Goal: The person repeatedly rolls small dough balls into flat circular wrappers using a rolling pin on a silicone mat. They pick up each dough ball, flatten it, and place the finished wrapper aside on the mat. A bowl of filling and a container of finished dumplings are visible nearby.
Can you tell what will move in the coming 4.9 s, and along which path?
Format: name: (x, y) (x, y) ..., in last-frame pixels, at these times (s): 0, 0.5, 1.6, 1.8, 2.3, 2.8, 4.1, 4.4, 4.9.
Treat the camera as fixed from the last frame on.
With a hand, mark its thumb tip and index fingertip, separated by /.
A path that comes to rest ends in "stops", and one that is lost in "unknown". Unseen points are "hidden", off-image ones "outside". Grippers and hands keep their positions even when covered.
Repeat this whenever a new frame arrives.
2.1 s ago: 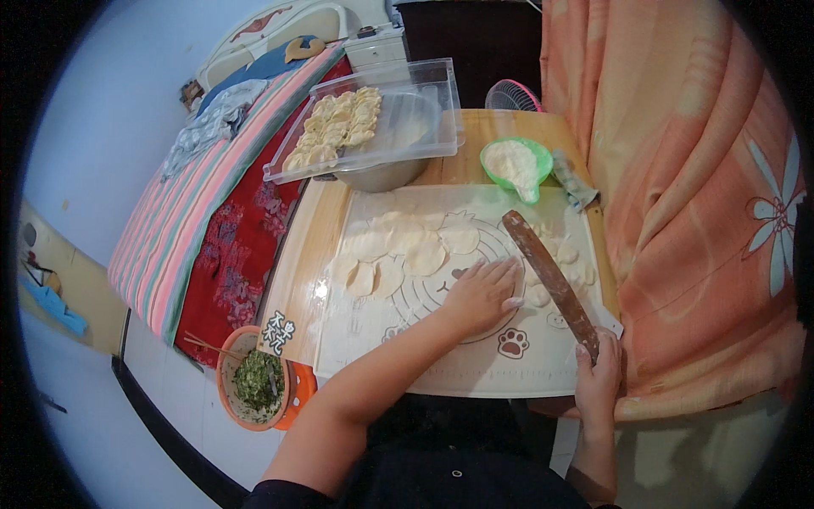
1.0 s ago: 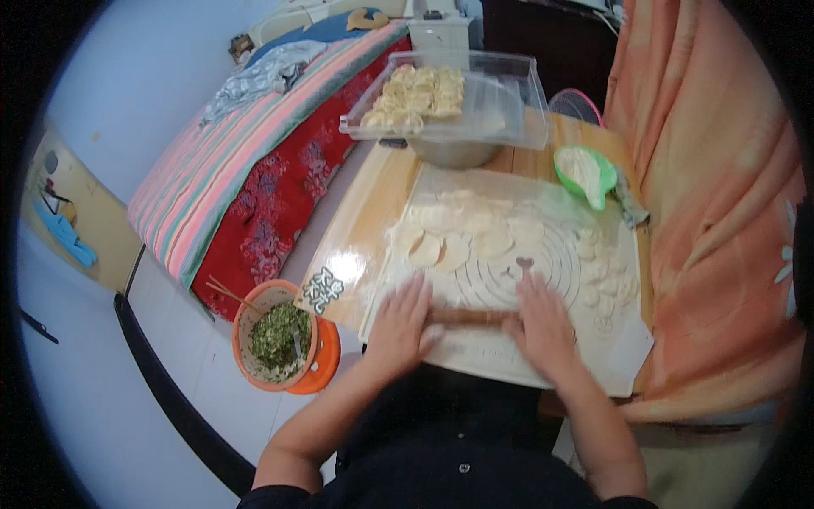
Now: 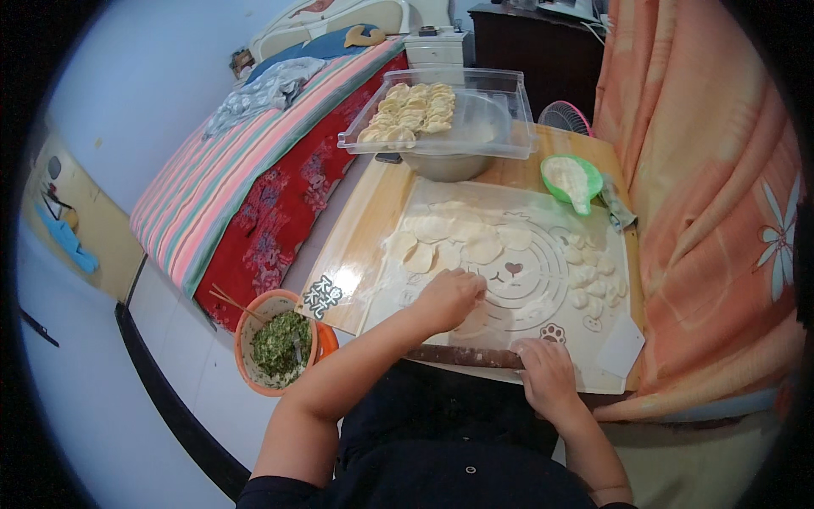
wooden rolling pin: (476, 356) (491, 343) (523, 354) (535, 359) (542, 333) (566, 299) (466, 317) (469, 329) (468, 316)
small dough piece: (476, 293) hidden (522, 235) (516, 239) stops
small dough piece: hidden hidden hidden hidden (460, 292) hidden (469, 332) (459, 318) (467, 321)
left hand: (475, 304)/(477, 296) (464, 334)/(473, 304) (516, 250)/(527, 234) (556, 265)/(576, 259) (464, 300)/(465, 291) (503, 285)/(502, 278) (431, 325)/(421, 285) (446, 325)/(455, 311) (437, 295)/(432, 268)
right hand: (525, 369)/(517, 349) (528, 354)/(530, 325) (574, 380)/(571, 359) (577, 381)/(575, 362) (591, 383)/(596, 357) (590, 366)/(598, 342) (489, 338)/(514, 297) (512, 350)/(508, 327) (493, 302)/(510, 266)

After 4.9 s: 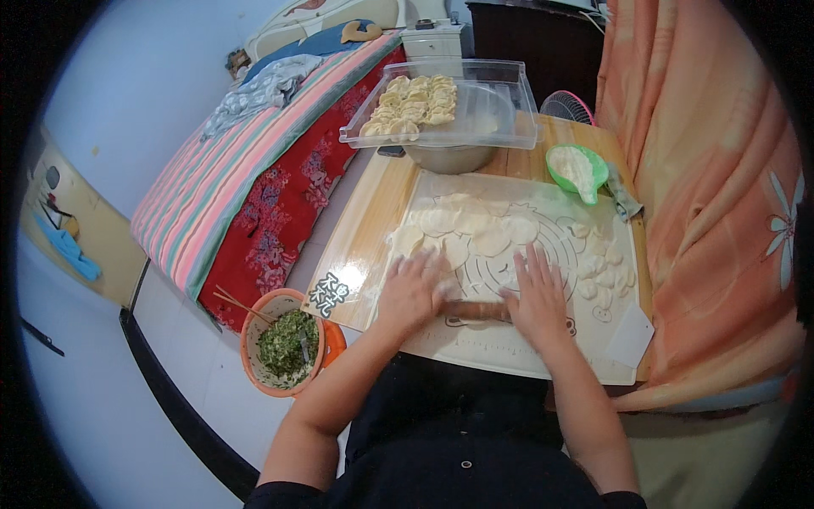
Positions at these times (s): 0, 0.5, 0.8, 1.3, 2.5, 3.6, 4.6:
wooden rolling pin: (476, 309) (464, 280) (475, 322) (478, 322) (497, 332) (540, 273) (539, 290)
small dough piece: (474, 314) (473, 306) (486, 319) (498, 321) (488, 334) (502, 335) (521, 338)
left hand: (444, 289)/(438, 262) (430, 265)/(403, 233) (456, 356)/(441, 309) (473, 329)/(486, 299) (495, 326)/(496, 320) (498, 350)/(510, 326) (529, 371)/(539, 326)
right hand: (501, 295)/(516, 257) (482, 243)/(487, 203) (510, 328)/(513, 277) (523, 335)/(525, 306) (537, 336)/(532, 316) (579, 334)/(585, 319) (573, 347)/(581, 331)

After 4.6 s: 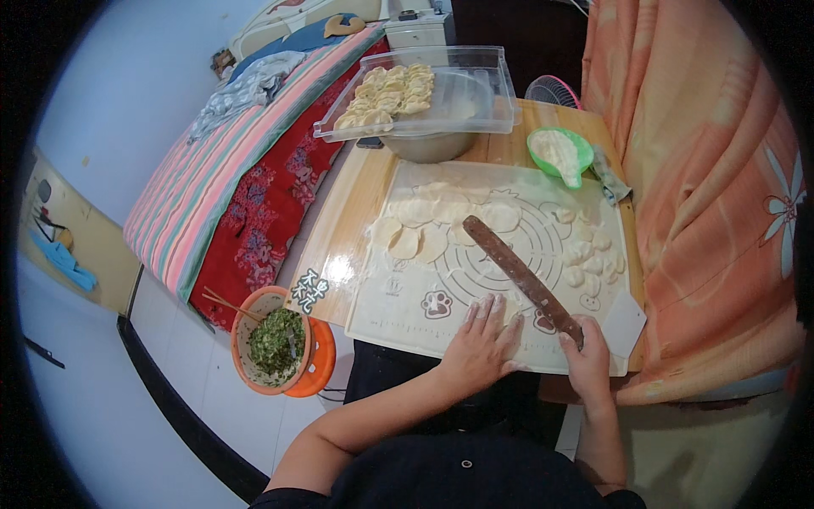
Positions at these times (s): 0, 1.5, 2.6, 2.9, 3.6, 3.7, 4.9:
wooden rolling pin: (524, 279) (592, 252) (469, 285) (466, 319) (464, 290) (462, 308) (466, 324)
small dough piece: (506, 330) hidden (471, 241) stops
left hand: (516, 363)/(525, 316) (513, 289)/(514, 248) (437, 272)/(422, 236) (433, 334)/(426, 294) (435, 278)/(427, 247) (430, 301)/(423, 267) (447, 339)/(453, 295)
right hand: (561, 337)/(570, 321) (606, 328)/(616, 310) (500, 271)/(519, 231) (506, 335)/(512, 296) (493, 280)/(510, 243) (489, 320)/(508, 275) (511, 347)/(513, 311)

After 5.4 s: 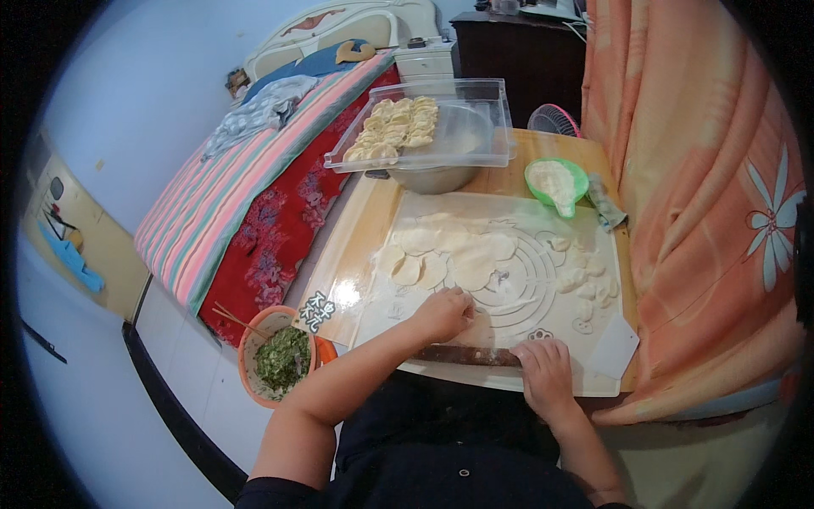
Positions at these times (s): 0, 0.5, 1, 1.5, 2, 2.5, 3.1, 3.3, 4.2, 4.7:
wooden rolling pin: (473, 355) (494, 364) (494, 357) (498, 353) (501, 321) (470, 326) (472, 328) (464, 339) (486, 366) (465, 333)
small dough piece: (468, 316) (461, 340) (489, 271) (502, 250) stops
small dough piece: hidden hidden hidden hidden hidden (478, 339) (481, 339) (481, 329) (510, 329) (472, 341)
left hand: (469, 317)/(468, 311) (474, 322)/(476, 310) (495, 262)/(498, 256) (518, 288)/(537, 274) (463, 364)/(482, 332) (435, 325)/(431, 293) (441, 341)/(443, 304) (473, 343)/(482, 314) (497, 336)/(505, 332) (437, 316)/(439, 288)
right hand: (527, 365)/(517, 350) (549, 372)/(542, 358) (545, 370)/(540, 354) (546, 369)/(540, 349) (555, 356)/(559, 334) (508, 333)/(514, 305) (506, 339)/(511, 314) (509, 348)/(510, 328) (530, 374)/(527, 355) (495, 335)/(505, 301)

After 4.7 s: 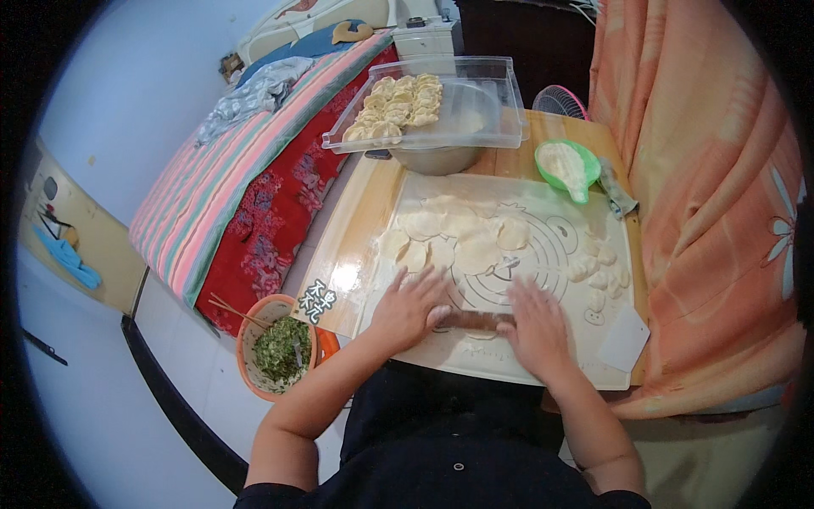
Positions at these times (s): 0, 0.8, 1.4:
wooden rolling pin: (473, 321) (466, 336) (481, 314)
left hand: (444, 303)/(446, 274) (435, 339)/(425, 296) (450, 321)/(439, 276)
right hand: (504, 323)/(515, 288) (497, 358)/(521, 310) (511, 323)/(535, 278)

